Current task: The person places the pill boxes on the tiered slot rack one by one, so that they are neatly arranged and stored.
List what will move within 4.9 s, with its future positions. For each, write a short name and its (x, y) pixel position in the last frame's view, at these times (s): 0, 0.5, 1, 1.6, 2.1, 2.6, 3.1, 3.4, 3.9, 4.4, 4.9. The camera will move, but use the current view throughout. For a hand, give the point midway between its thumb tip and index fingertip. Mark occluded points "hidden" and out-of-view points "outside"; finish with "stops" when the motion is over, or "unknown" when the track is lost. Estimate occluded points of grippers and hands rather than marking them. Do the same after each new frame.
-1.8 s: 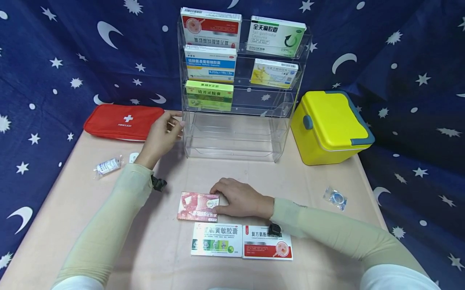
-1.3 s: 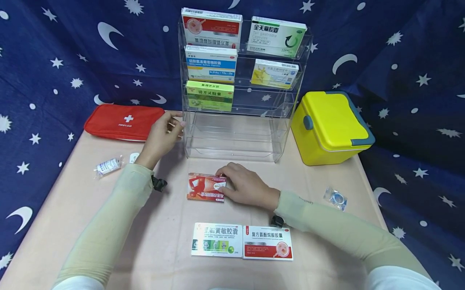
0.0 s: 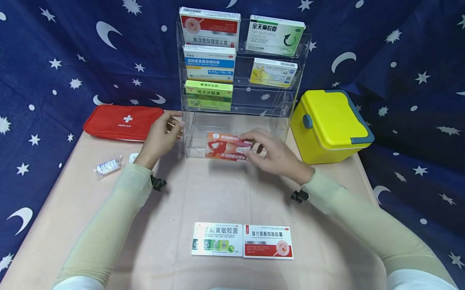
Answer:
orange-red pill box: (228, 147) (264, 87) (264, 88) (265, 97) stops
white and green pill box: (217, 239) (217, 239) (217, 239) (217, 239) (217, 239) (217, 239) (217, 239) (217, 238) (217, 207) (217, 206) (217, 200)
right hand: (246, 145) (283, 83) (282, 82) (282, 92) (286, 92) (261, 160) (235, 231) (234, 235) (233, 205) (236, 202) (236, 196)

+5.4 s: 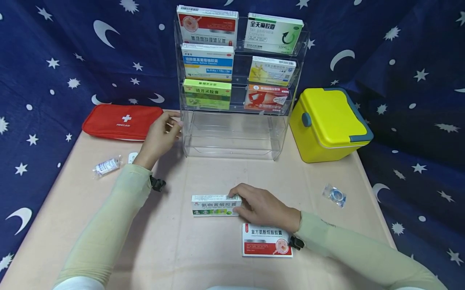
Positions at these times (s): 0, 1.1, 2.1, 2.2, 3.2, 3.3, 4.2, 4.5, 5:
white and green pill box: (217, 205) (216, 118) (207, 121) stops
white and red pill box: (267, 241) (267, 241) (267, 241) (267, 241) (267, 241) (267, 241) (267, 241) (270, 239) (267, 213)
right hand: (235, 206) (234, 114) (224, 118) (224, 118) (247, 139) (256, 153) (284, 231) (283, 234) (282, 209)

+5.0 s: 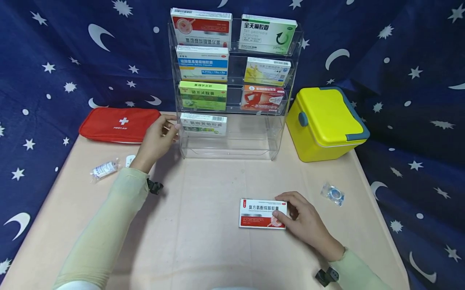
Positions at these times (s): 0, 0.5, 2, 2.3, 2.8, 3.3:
white and red pill box: (263, 213) (266, 223) (252, 120) (254, 121) stops
right hand: (280, 209) (285, 227) (271, 116) (273, 118) stops

